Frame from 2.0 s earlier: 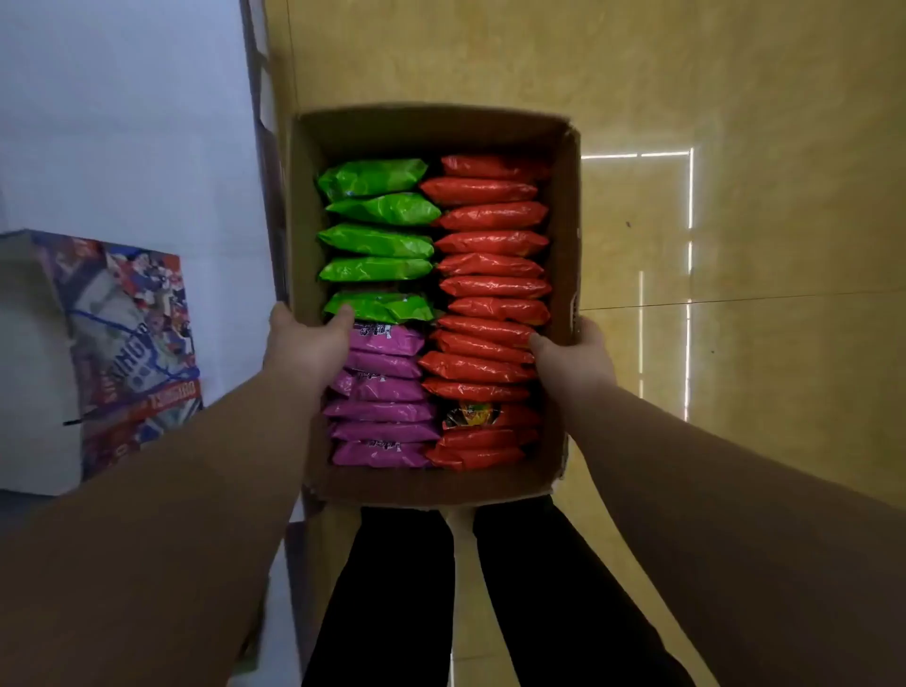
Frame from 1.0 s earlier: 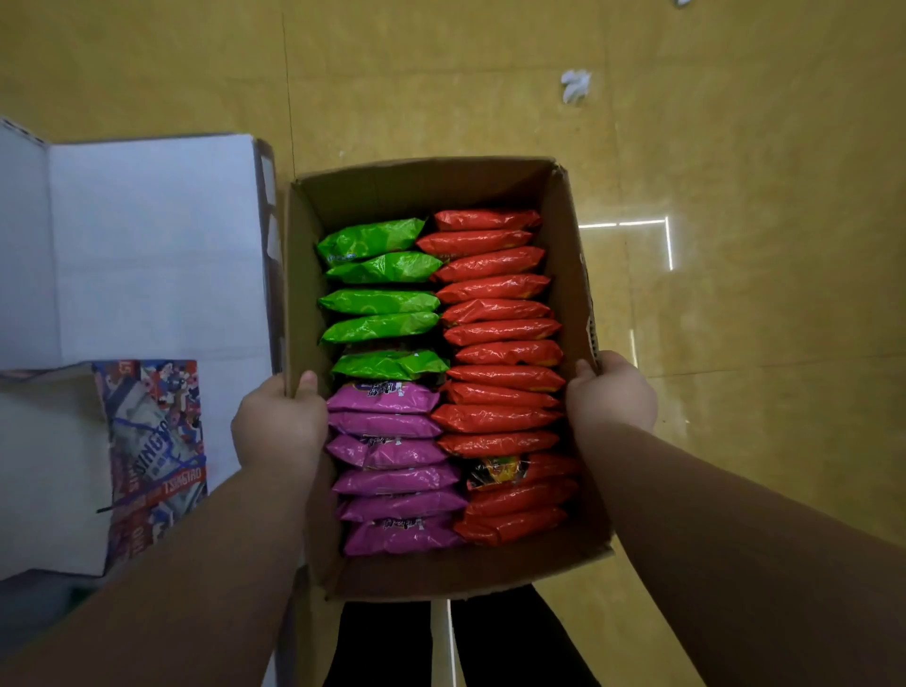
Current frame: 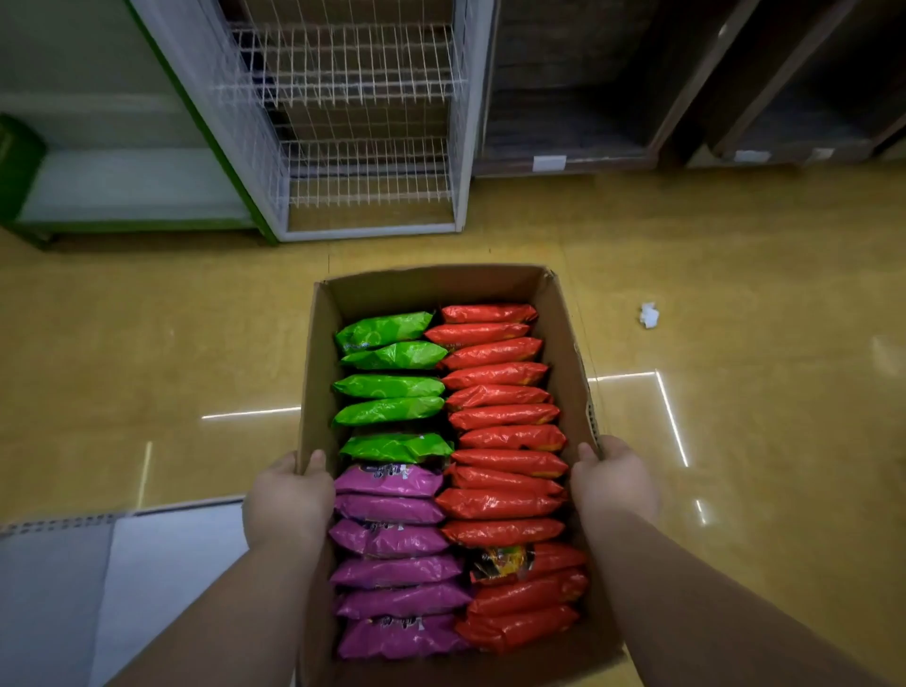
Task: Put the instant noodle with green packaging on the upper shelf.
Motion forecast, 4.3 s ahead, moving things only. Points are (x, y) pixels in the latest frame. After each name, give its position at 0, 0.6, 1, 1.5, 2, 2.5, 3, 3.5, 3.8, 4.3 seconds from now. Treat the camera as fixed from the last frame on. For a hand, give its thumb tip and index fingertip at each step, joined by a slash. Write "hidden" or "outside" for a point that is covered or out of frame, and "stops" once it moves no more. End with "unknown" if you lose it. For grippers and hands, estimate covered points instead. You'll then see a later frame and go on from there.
open cardboard box of noodles: (453, 479) (424, 265) (374, 208) (343, 207) (359, 233) (341, 214) stops
green instant noodle packet: (395, 448) (395, 448) (395, 448) (395, 448) (395, 448) (395, 448) (338, 255) (338, 261) (328, 257) (335, 255)
left hand: (314, 452)/(316, 459) (317, 282)/(315, 297) (290, 222)/(289, 238) (268, 224)/(271, 234) (292, 248)/(293, 260) (305, 230)/(291, 217) (318, 259)/(325, 253) (320, 265)/(322, 257) (331, 273)/(331, 269) (315, 265)/(319, 252)
right hand: (594, 447)/(594, 448) (533, 256)/(526, 267) (475, 212)/(476, 224) (435, 214)/(430, 220) (438, 241)/(438, 246) (404, 236)/(417, 223) (352, 257)/(346, 250) (355, 259)/(349, 254) (347, 266)/(351, 264) (355, 257)/(352, 254)

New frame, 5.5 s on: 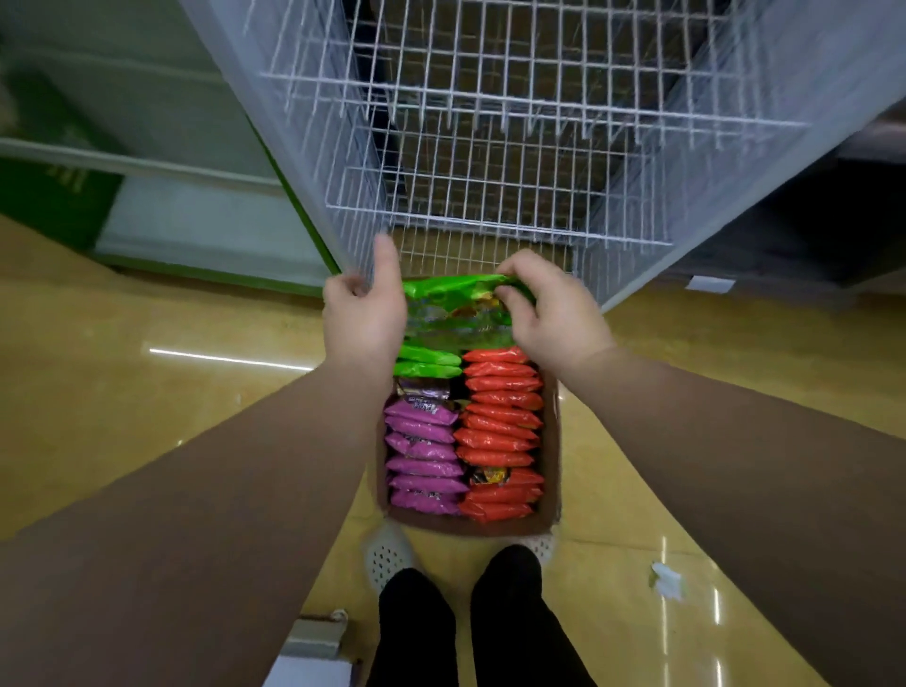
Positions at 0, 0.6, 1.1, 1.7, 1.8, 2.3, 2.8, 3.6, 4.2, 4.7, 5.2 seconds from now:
green instant noodle packet: (453, 309) outside hidden hidden hidden outside outside outside outside stops
left hand: (379, 230)/(363, 268) (729, 213)/outside unknown
right hand: (501, 288)/(502, 285) outside unknown

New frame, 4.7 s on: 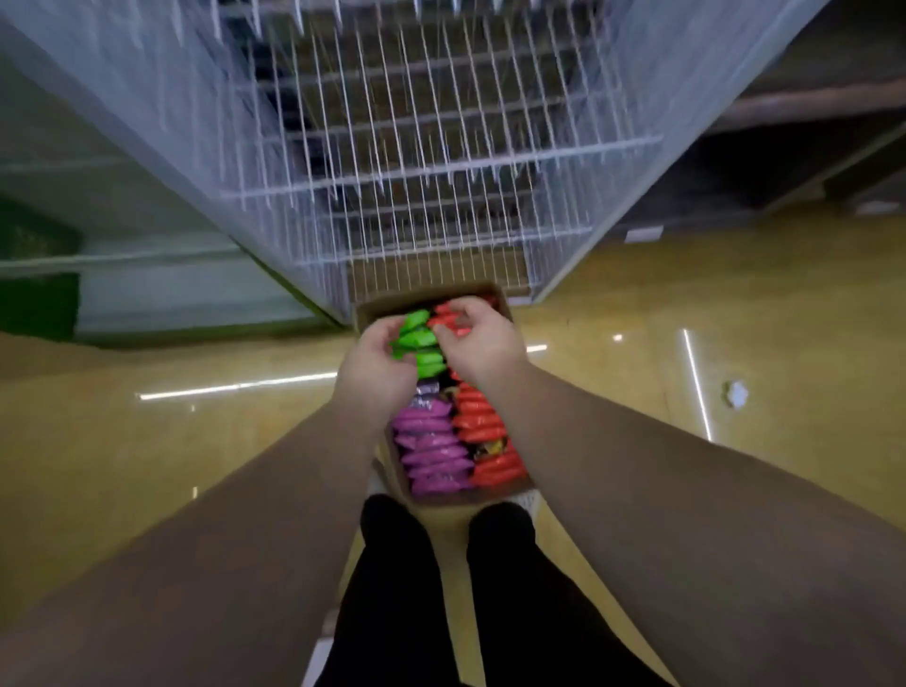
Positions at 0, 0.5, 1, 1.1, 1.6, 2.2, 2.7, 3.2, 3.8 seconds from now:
green instant noodle packet: (429, 370) (429, 370) (425, 372) (424, 375) (420, 368) (427, 333) (539, 143) (690, 20) outside
left hand: (412, 364)/(403, 333) (414, 396)/(410, 380) (418, 382)/(407, 358) (420, 391)/(408, 367) (415, 386)/(422, 357) (415, 334)/(410, 319) (466, 204)/(494, 115) (504, 19)/outside outside
right hand: (428, 334)/(442, 318) (428, 388)/(437, 373) (435, 381)/(430, 361) (437, 384)/(430, 369) (435, 368)/(432, 363) (484, 333)/(489, 335) (649, 120)/(553, 190) outside/(523, 64) outside

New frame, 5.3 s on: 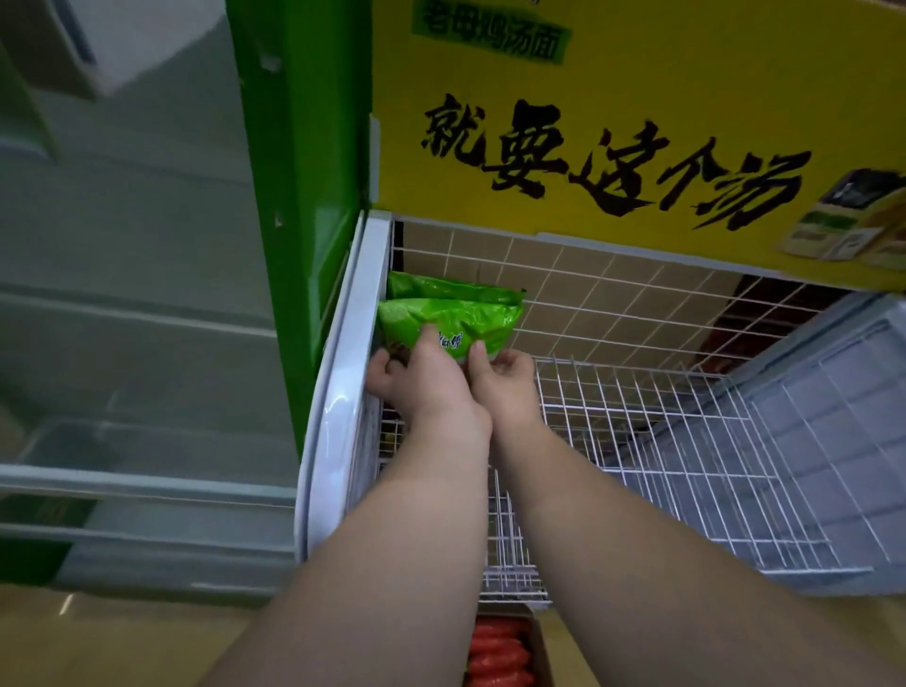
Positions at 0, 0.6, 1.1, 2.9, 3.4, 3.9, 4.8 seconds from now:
green instant noodle packet: outside outside outside outside (428, 685) outside hidden
left hand: (431, 332)/(389, 351) (427, 340)/(405, 346) (537, 444)/(533, 429) outside unknown
right hand: (467, 341)/(488, 357) (471, 345)/(491, 360) (544, 445)/(547, 440) outside outside outside outside

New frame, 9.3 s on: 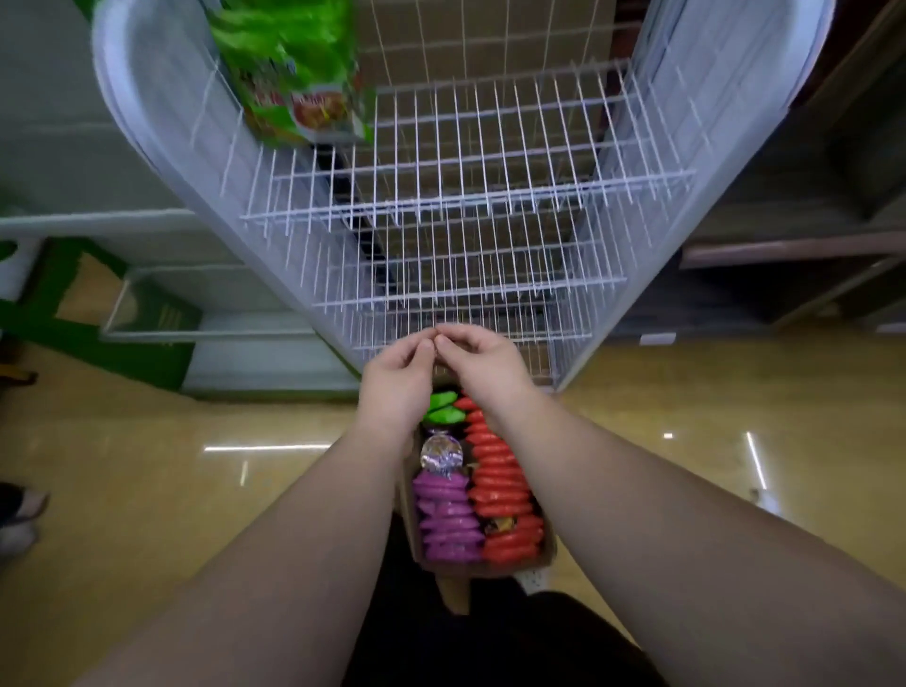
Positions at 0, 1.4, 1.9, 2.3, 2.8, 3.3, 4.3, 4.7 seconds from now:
green instant noodle packet: (444, 416) (453, 415) (448, 415) (463, 413) (496, 390) (484, 322) (358, 190) (315, 108)
left hand: (429, 347)/(444, 334) (444, 424)/(446, 406) (441, 420)/(434, 410) (450, 410)/(451, 406) (465, 400)/(476, 383) (450, 327)/(454, 297) (323, 242)/(301, 206) (277, 108)/(260, 94)
right hand: (436, 347)/(433, 332) (452, 428)/(457, 406) (457, 433)/(472, 410) (465, 422)/(483, 429) (518, 396)/(479, 412) (550, 318)/(517, 304) (425, 206)/(437, 176) (373, 132)/(387, 110)

